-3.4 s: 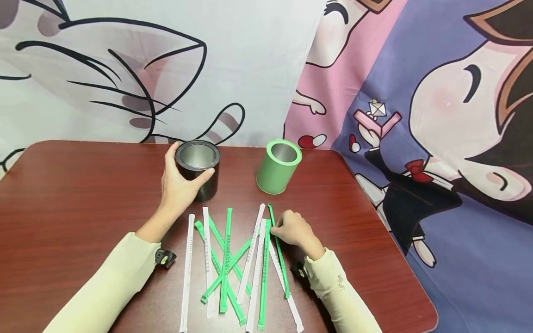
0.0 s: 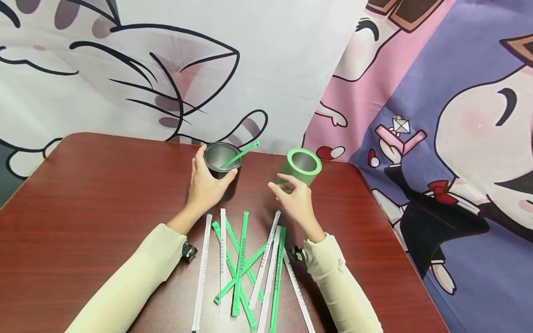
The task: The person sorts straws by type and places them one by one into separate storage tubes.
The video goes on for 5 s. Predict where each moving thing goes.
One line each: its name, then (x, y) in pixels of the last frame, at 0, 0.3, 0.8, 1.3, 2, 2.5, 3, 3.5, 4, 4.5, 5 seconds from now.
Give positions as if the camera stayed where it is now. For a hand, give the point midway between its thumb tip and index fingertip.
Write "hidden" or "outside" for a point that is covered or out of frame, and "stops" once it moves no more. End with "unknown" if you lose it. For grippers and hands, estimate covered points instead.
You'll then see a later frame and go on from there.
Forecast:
green wrapped straw: (278, 280) (278, 280) (278, 280) (279, 281) (293, 276) (294, 268) (294, 252) (288, 210) (285, 157) (270, 141) (240, 155)
right hand: (271, 180) (277, 197) (282, 215) (281, 233) (281, 231) (285, 223) (290, 206) (294, 173) (305, 137) (297, 127) (264, 139)

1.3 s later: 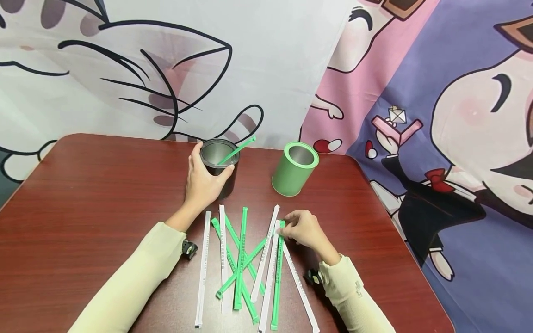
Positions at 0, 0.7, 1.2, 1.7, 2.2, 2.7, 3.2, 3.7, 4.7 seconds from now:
green wrapped straw: (278, 275) (293, 269) (293, 262) (293, 245) (285, 204) (280, 151) (265, 136) (236, 151) (236, 151)
right hand: (280, 228) (279, 226) (283, 217) (288, 201) (290, 167) (299, 131) (290, 121) (259, 134) (277, 185)

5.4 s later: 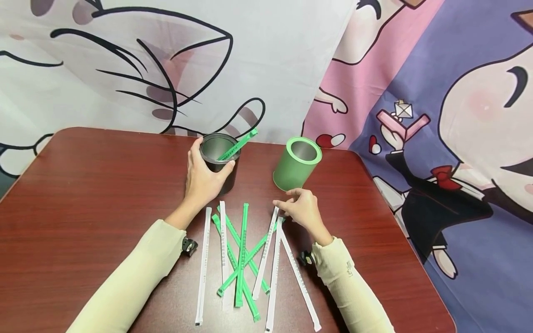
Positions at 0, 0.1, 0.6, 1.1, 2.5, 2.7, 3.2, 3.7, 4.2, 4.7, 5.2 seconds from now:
white wrapped straw: (266, 250) (266, 250) (267, 251) (282, 256) (279, 190) (276, 174) (281, 141) (271, 133) (235, 150) stops
right hand: (279, 199) (278, 201) (273, 214) (274, 212) (293, 147) (296, 137) (316, 120) (301, 125) (270, 137) (275, 154) (277, 183)

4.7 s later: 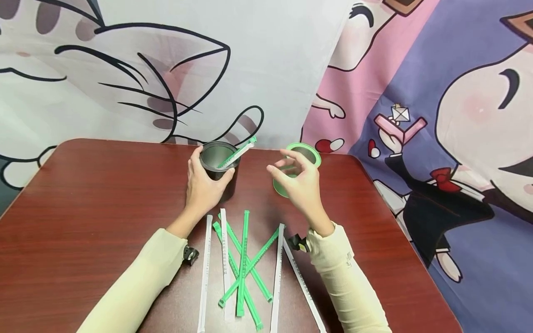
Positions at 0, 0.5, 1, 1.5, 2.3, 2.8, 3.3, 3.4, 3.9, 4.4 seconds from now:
white wrapped straw: (278, 279) (278, 279) (278, 279) (278, 282) (301, 278) (305, 269) (300, 236) (299, 230) (294, 212) (293, 190)
right hand: (273, 160) (276, 189) (276, 211) (279, 221) (281, 229) (286, 221) (298, 192) (300, 187) (302, 170) (301, 158)

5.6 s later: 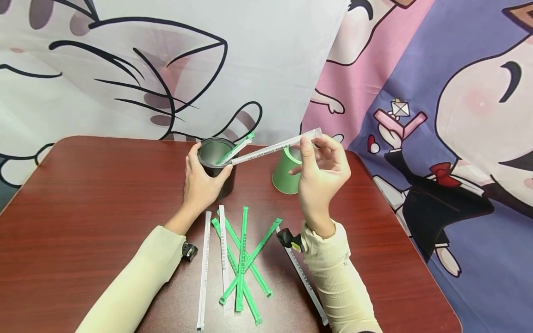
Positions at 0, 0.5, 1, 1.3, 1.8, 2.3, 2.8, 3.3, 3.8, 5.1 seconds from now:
white wrapped straw: (276, 148) (217, 155) stops
green wrapped straw: (242, 259) (242, 259) (242, 259) (242, 259) (242, 259) (241, 257) (242, 257) (262, 249) (261, 228) (279, 150)
right hand: (306, 138) (264, 145) (268, 168) (266, 185) (254, 202) (244, 212) (243, 216) (247, 214) (253, 198) (297, 141)

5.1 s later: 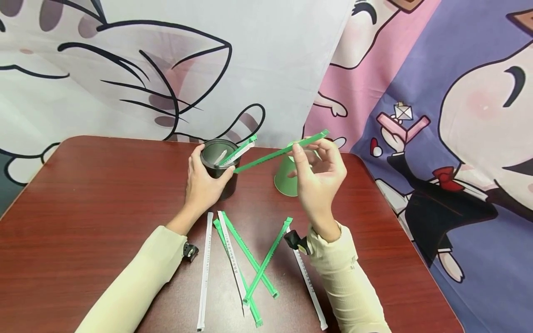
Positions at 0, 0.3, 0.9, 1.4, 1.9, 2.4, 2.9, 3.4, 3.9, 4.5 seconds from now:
green wrapped straw: (281, 152) (274, 145) (251, 147) (237, 159) stops
right hand: (300, 143) (293, 138) (266, 137) (258, 148) (268, 162) (279, 186) (283, 201) (287, 219) (288, 229) (289, 229)

